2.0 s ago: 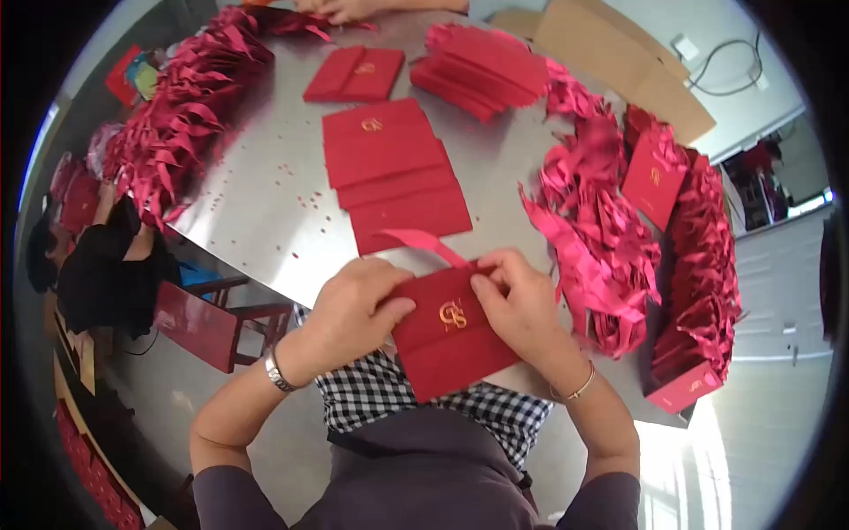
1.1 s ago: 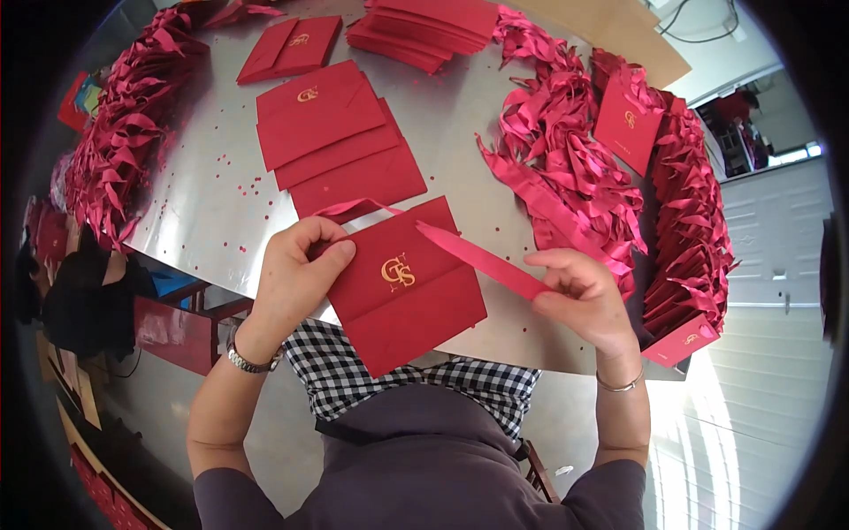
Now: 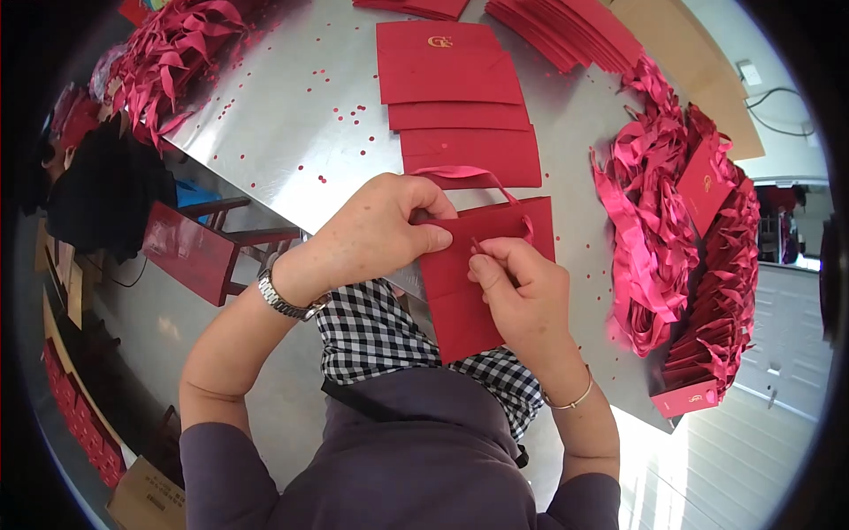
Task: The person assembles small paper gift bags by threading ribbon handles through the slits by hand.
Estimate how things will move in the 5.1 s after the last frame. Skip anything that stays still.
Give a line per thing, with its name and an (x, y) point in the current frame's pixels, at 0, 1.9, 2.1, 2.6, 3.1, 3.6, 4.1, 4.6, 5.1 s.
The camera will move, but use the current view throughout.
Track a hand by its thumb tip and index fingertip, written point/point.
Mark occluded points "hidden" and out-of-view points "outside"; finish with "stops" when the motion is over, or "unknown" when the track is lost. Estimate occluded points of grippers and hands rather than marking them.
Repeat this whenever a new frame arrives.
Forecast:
red paper gift bag with gold logo: (480, 276) (474, 273) (481, 262) (473, 273) (462, 275) (468, 277) (496, 274) (524, 251) (527, 253)
pink satin ribbon: (528, 228) (515, 203) (524, 214) (537, 221) (531, 215) (524, 195) (535, 209) (547, 226) (545, 229)
left hand: (441, 238)/(441, 227) (438, 240)/(439, 220) (437, 240)/(443, 218) (435, 234)/(437, 223) (439, 237)/(447, 221) (440, 233)/(455, 219) (442, 240)/(473, 218) (448, 245)/(472, 252) (456, 259)/(464, 259)
right hand: (475, 261)/(479, 255) (466, 240)/(479, 258) (463, 243)/(483, 254) (471, 248)/(491, 260) (474, 251)/(484, 256) (468, 248)/(476, 248) (477, 244)/(495, 256) (495, 268)/(507, 286) (486, 274)/(500, 283)

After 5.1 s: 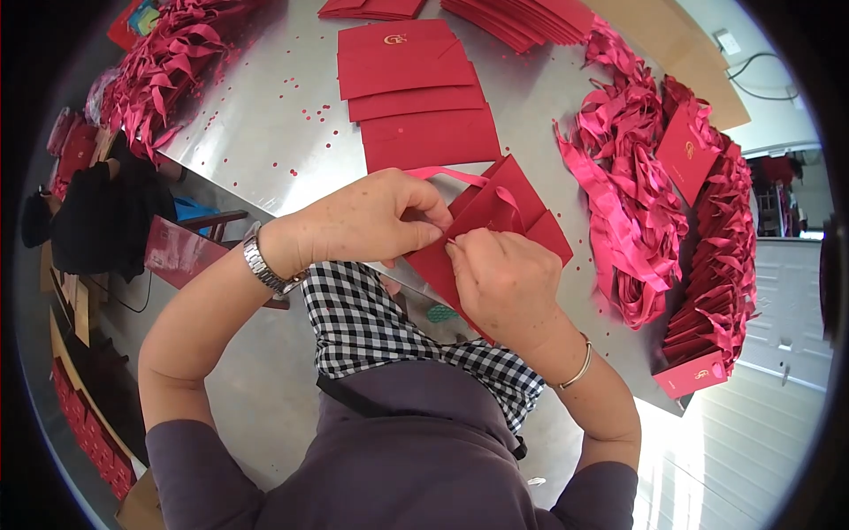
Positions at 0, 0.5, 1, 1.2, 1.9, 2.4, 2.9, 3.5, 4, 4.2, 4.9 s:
red paper gift bag with gold logo: (494, 225) (488, 249) (476, 256) (475, 252) (479, 258) (473, 247) (466, 261) (461, 255) (580, 172) (490, 256) (474, 270)
pink satin ribbon: (508, 199) (510, 217) (442, 223) (440, 215) (443, 224) (430, 216) (354, 187) hidden hidden hidden (458, 151)
pink satin ribbon: hidden hidden hidden hidden hidden hidden hidden hidden (627, 132) (618, 214) (610, 280)
left hand: (423, 237)/(433, 237) (413, 237)/(419, 228) (326, 158)/(323, 157) (323, 150)/(320, 153) (430, 277)/(436, 254) (392, 283)/(399, 259) (462, 210)/(496, 195) (456, 215)/(475, 186) (493, 134)/(544, 120) (414, 260)/(448, 252) (468, 220)/(458, 194)
right hand: (454, 250)/(468, 256) (478, 302)/(473, 272) (467, 333)/(517, 253) (466, 329)/(494, 266) (460, 333)/(489, 275) (458, 328)/(485, 264) (543, 166)/(554, 146) (542, 150)/(541, 141) (636, 136)/(633, 120) (651, 163)/(641, 140) (497, 225)/(499, 213)

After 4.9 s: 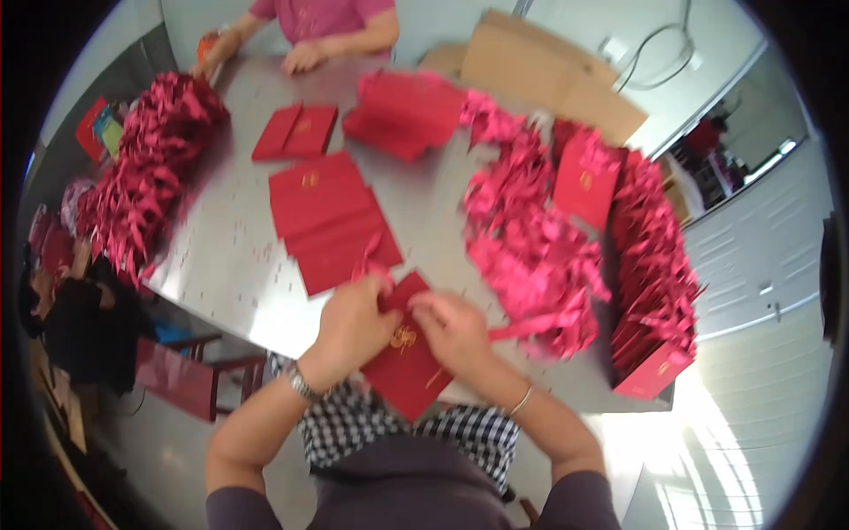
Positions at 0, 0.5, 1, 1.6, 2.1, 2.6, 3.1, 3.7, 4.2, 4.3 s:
pink satin ribbon: (375, 261) (381, 259) (384, 263) (374, 263) (373, 262) (373, 264) (377, 274) stops
pink satin ribbon: (524, 327) (530, 322) (523, 324) (514, 325) (516, 328) (530, 327) (533, 337) (506, 327) (518, 337) (518, 336)
left hand: (394, 315)/(382, 296) (405, 298)/(401, 293) (402, 307)/(401, 299) (391, 314)/(393, 297) (388, 314)/(391, 300) (385, 311)/(393, 295) (388, 305)/(397, 300) (327, 279)/(331, 277) (359, 356)/(350, 336) (361, 353)/(352, 334)
right hand: (416, 313)/(416, 303) (413, 298)/(421, 294) (417, 308)/(422, 306) (412, 310)/(416, 306) (408, 305)/(418, 308) (399, 302)/(408, 293) (398, 317)/(407, 298) (409, 323)/(407, 292) (414, 323)/(410, 286) (419, 322)/(416, 284)

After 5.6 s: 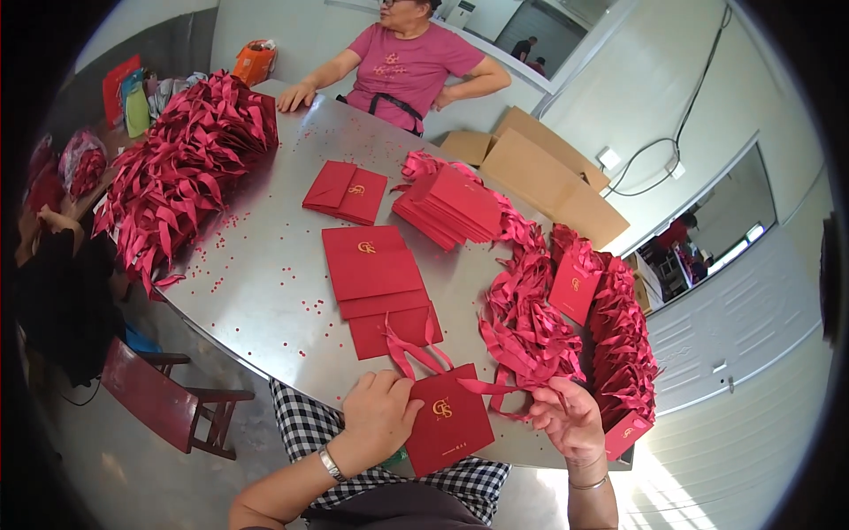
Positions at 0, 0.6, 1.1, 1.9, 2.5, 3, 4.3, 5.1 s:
red paper gift bag with gold logo: (447, 420) (435, 417) (433, 426) (439, 409) (439, 408) (439, 407) (446, 381) (453, 378)
pink satin ribbon: (401, 355) (397, 346) (395, 354) (412, 350) (410, 352) (412, 352) (414, 327) (402, 335)
pink satin ribbon: (494, 388) (473, 393) (461, 401) (463, 380) (458, 373) (459, 371) hidden (449, 360)
left hand: (416, 404)/(409, 387) (423, 393)/(413, 378) (414, 408)/(410, 397) (409, 399)/(409, 386) (409, 403)/(408, 386) (411, 402)/(409, 388) (402, 375)/(410, 371) (400, 376)/(401, 375)
right hand: (560, 417)/(553, 382) (453, 422)/(445, 415) (453, 417)/(450, 413) (433, 401)/(439, 400) (430, 394)/(436, 402) (432, 394)/(434, 399) (425, 390)/(433, 389) (461, 402)/(465, 389)

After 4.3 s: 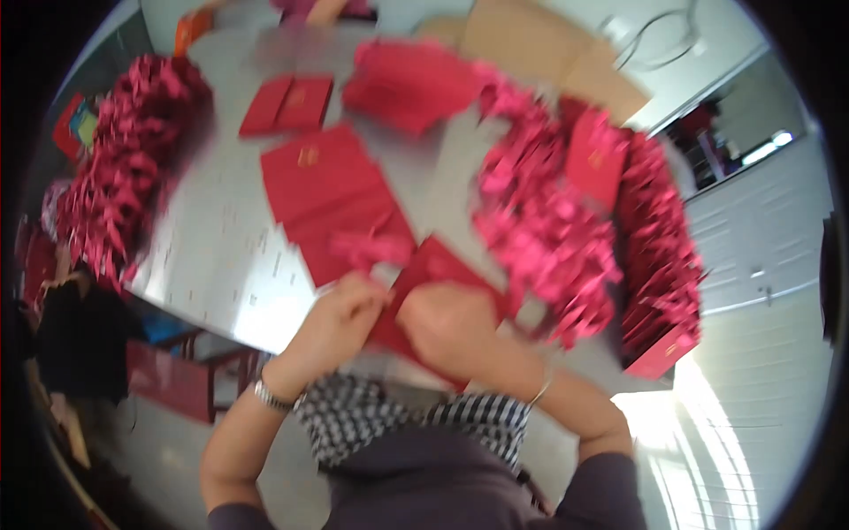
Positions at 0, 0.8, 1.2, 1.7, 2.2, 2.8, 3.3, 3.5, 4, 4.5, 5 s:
red paper gift bag with gold logo: (431, 305) (436, 297) (429, 308) (435, 331) (428, 353) (428, 361) (431, 357) (435, 355) (430, 351) (396, 339) (595, 159)
pink satin ribbon: (365, 246) (340, 263) (349, 277) (349, 277) (401, 294) (391, 289) (389, 286) (388, 289) (366, 270) (361, 264) (628, 111)
pink satin ribbon: hidden (437, 275) (418, 291) (409, 319) (406, 336) (408, 340) (409, 338) (405, 335) (402, 331) (366, 318) (605, 123)
left hand: (374, 306)/(385, 299) (370, 308)/(372, 306) (313, 298)/(314, 296) (282, 294)/(284, 277) (376, 297)/(385, 288) (360, 285)/(370, 280) (364, 307)/(369, 293) (354, 291)/(354, 287) (317, 309)/(315, 292) (362, 385)/(364, 385) (584, 146)/(572, 153)
right hand: (407, 320)/(415, 317) (447, 334)/(447, 318) (437, 370)/(462, 295) (439, 397)/(442, 357) (433, 379)/(431, 328) (437, 381)/(427, 334) (437, 381)/(429, 334) (437, 379)/(430, 335) (436, 375)/(432, 331) (424, 376)/(433, 333) (553, 345)/(573, 322)

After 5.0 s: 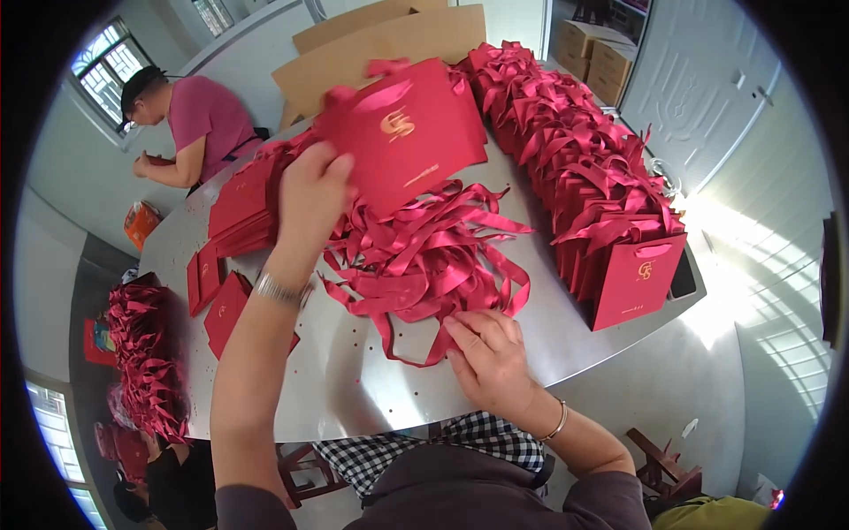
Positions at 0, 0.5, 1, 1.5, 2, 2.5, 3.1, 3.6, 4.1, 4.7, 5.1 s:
red paper gift bag with gold logo: (402, 136) (446, 136) stops
red paper gift bag with gold logo: (225, 313) (249, 301) (281, 374) (306, 384) (323, 407) (329, 413) (330, 412) (331, 411) (330, 412) (327, 419) (337, 422)
pink satin ribbon: (382, 98) (444, 101) (444, 101) (444, 101) (444, 101) hidden hidden hidden hidden hidden hidden
pink satin ribbon: (418, 362) (419, 357) (408, 329) (412, 331) (389, 350) (389, 348) (387, 351) (392, 344) (401, 342) (394, 350) (403, 345)
left hand: (347, 157)/(345, 171) (239, 281)/(231, 269) (311, 406)/(293, 389) (281, 366)/(259, 344) (304, 383)/(290, 367) (308, 385)/(305, 372) (307, 384)/(304, 370) (305, 383)/(300, 368) (304, 382)/(303, 369) (292, 379)/(297, 369) (295, 379)/(294, 372)
right hand: (453, 351)/(448, 322) (443, 366)/(425, 344) (392, 345)/(385, 320) (376, 322)/(389, 312) (311, 378)/(311, 371) (318, 379)/(321, 377) (318, 378)/(321, 380) (315, 374)/(317, 372) (311, 370)/(316, 365) (322, 386)/(314, 371) (329, 394)/(322, 374)

